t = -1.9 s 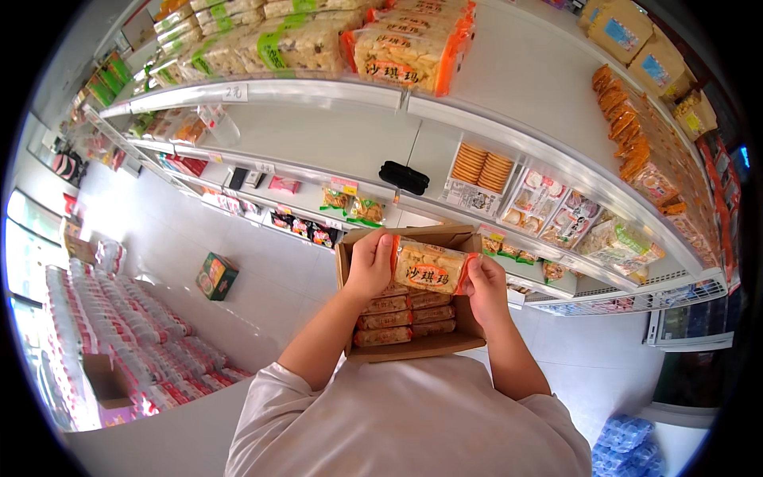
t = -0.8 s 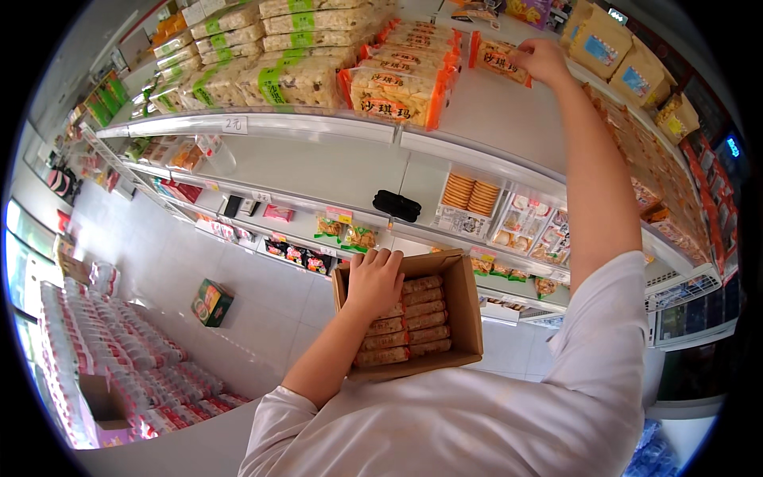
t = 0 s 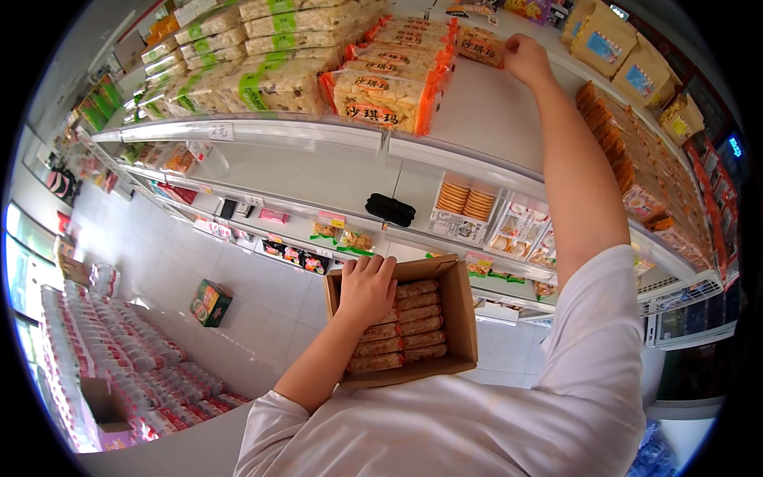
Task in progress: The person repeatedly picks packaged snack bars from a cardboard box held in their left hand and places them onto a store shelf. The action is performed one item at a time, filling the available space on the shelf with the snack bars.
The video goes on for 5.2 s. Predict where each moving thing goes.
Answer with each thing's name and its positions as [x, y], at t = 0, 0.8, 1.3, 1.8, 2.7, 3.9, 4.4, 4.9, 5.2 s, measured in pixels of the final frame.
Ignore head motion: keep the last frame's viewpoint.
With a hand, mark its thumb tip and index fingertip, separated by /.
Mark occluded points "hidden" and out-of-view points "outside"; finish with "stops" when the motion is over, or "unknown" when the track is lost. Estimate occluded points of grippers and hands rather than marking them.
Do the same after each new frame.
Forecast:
orange sachima snack pack: [480, 47] [475, 45] [473, 44] [482, 64] stops
orange sachima snack pack: hidden hidden hidden hidden [413, 302] [419, 289] [419, 290] [426, 291] [419, 299]
left hand: [393, 282]/[392, 264] [393, 284]/[392, 268] [393, 282]/[393, 265] [386, 273]/[388, 264] [383, 274]/[385, 267] [394, 278]/[390, 277] [384, 264]/[386, 282] stops
right hand: [503, 50]/[507, 48] [498, 63]/[478, 31] [495, 61]/[484, 25] [449, 226]/[454, 218] [404, 316]/[404, 315] [444, 291]/[448, 275] [466, 280]/[456, 286] [475, 283]/[467, 291] [465, 287]/[456, 298]

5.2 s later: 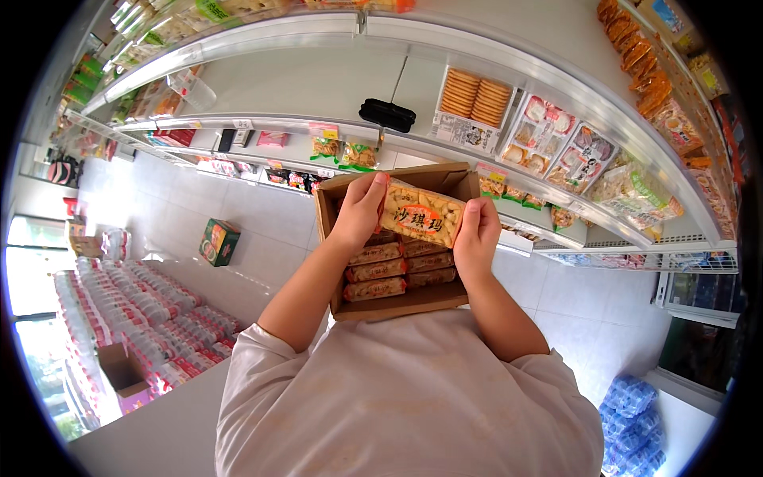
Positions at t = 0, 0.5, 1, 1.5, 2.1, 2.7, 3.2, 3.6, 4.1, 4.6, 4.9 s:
orange sachima snack pack: [421, 213] [421, 214] [413, 217] [419, 217] [425, 220] [423, 223] [417, 218] [459, 173] outside outside outside
left hand: [380, 172]/[387, 196] [377, 177]/[376, 196] [370, 175]/[378, 198] [375, 183]/[372, 204] [383, 189]/[377, 204] [377, 189]/[377, 211] [367, 176]/[377, 202] [356, 173]/[363, 173] [400, 200]/[398, 171] stops
right hand: [474, 200]/[464, 214] [472, 195]/[455, 219] [454, 210]/[460, 232] [463, 201]/[460, 224] [469, 206]/[462, 225] [471, 204]/[462, 222] [461, 209]/[463, 210] [486, 188]/[496, 152] outside outside outside

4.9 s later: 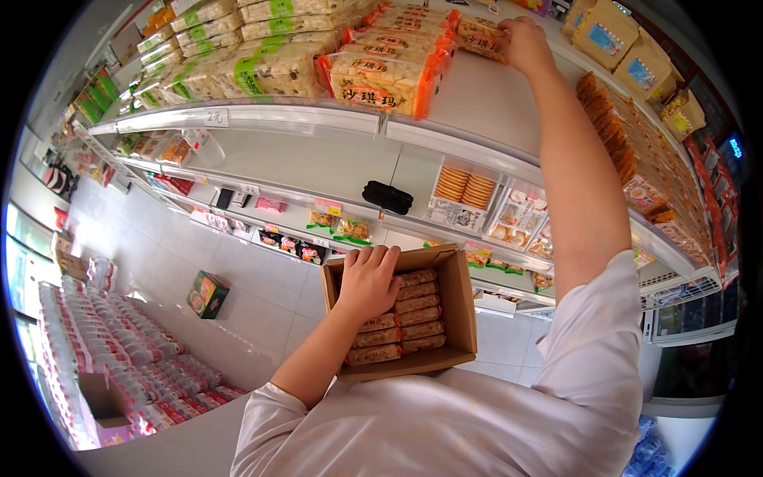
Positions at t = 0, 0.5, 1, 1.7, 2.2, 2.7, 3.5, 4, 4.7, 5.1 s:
orange sachima snack pack: [483, 39] [485, 37] [500, 66] stops
orange sachima snack pack: hidden hidden hidden [404, 286] [408, 287] [410, 303] [414, 285] stops
left hand: [397, 278]/[397, 252] [395, 276]/[398, 252] [378, 262]/[387, 248] [375, 261]/[380, 256] [390, 274]/[399, 261] [408, 287]/[406, 257] [371, 253]/[374, 277] [373, 257]/[375, 281] [381, 264]/[377, 280] [375, 266]/[376, 287]
right hand: [501, 37]/[500, 26] [504, 40]/[499, 21] [405, 304]/[419, 298] [401, 298]/[400, 297] [439, 285]/[429, 284] [435, 276]/[431, 259] [448, 278]/[454, 277] [466, 270]/[454, 284] [465, 268]/[456, 280] [464, 264]/[454, 274]

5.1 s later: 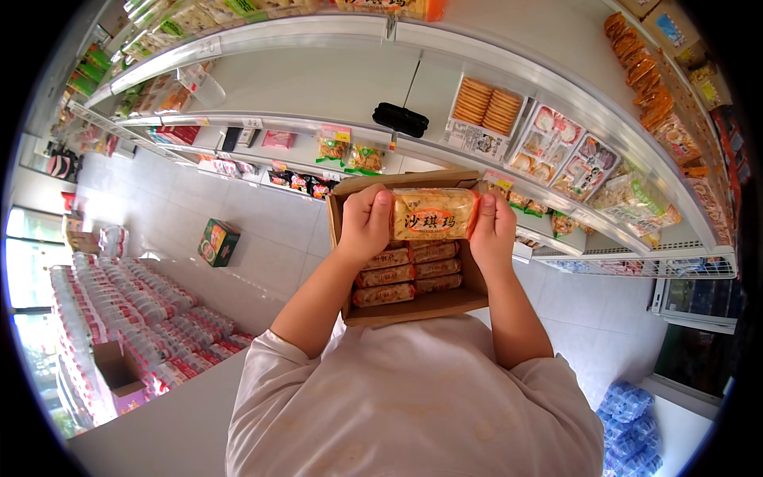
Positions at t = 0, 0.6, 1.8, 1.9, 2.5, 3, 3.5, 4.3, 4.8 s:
orange sachima snack pack: [434, 215] [433, 215] [427, 213] [427, 212] [562, 20] outside outside outside outside
left hand: [387, 191]/[387, 215] [392, 187]/[381, 210] [380, 181]/[381, 213] [380, 181]/[381, 212] [397, 187]/[395, 173] [400, 192]/[400, 183] [401, 192]/[402, 184] stops
right hand: [487, 192]/[474, 205] [480, 198]/[475, 211] [484, 193]/[478, 198] [480, 196]/[476, 195] [580, 71]/[597, 43] outside outside outside outside

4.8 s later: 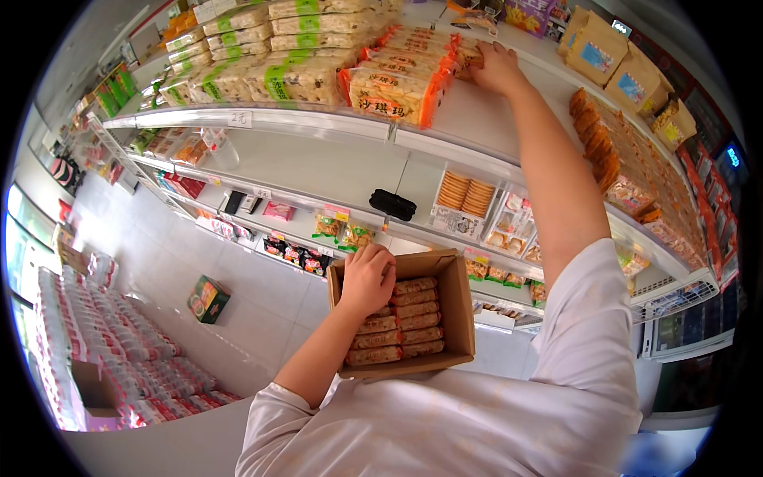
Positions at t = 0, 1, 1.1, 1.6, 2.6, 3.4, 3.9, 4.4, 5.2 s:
orange sachima snack pack: [473, 64] [489, 74] stops
orange sachima snack pack: hidden hidden hidden [376, 326] [410, 267] [416, 284] [417, 287] stops
left hand: [391, 268]/[392, 264] [388, 264]/[390, 262] [389, 262]/[390, 260] [387, 263]/[389, 261] [382, 255]/[380, 249] [380, 253]/[383, 269] [382, 258]/[381, 273] [390, 268]/[385, 278] [385, 260]/[384, 277]
right hand: [473, 68]/[480, 42] [433, 255]/[439, 250] [408, 312]/[415, 304] [388, 339]/[371, 317] [440, 278]/[432, 263] [455, 282]/[452, 291] [459, 273]/[448, 286] [461, 272]/[449, 283] [461, 272]/[454, 294]

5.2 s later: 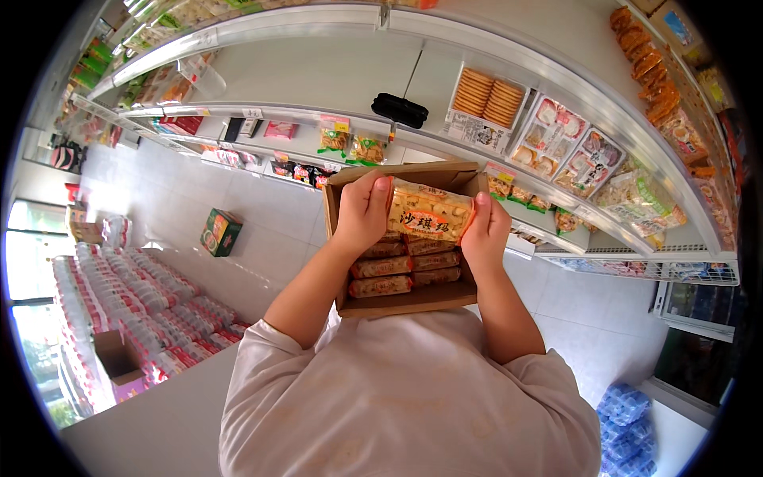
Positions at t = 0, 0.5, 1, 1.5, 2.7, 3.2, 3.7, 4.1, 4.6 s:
orange sachima snack pack: [430, 213] [431, 216] [434, 216] [437, 210] outside outside outside outside outside
left hand: [386, 176]/[387, 196] [393, 188]/[380, 201] [390, 184]/[376, 195] [388, 177]/[383, 195] [407, 189]/[406, 165] [406, 189]/[405, 167] [405, 189]/[405, 167] [403, 189]/[404, 166] [395, 185]/[402, 167]
right hand: [480, 191]/[471, 217] [480, 195]/[469, 216] [488, 195]/[481, 217] [497, 189]/[484, 210] outside outside outside outside [437, 153]/[449, 148]

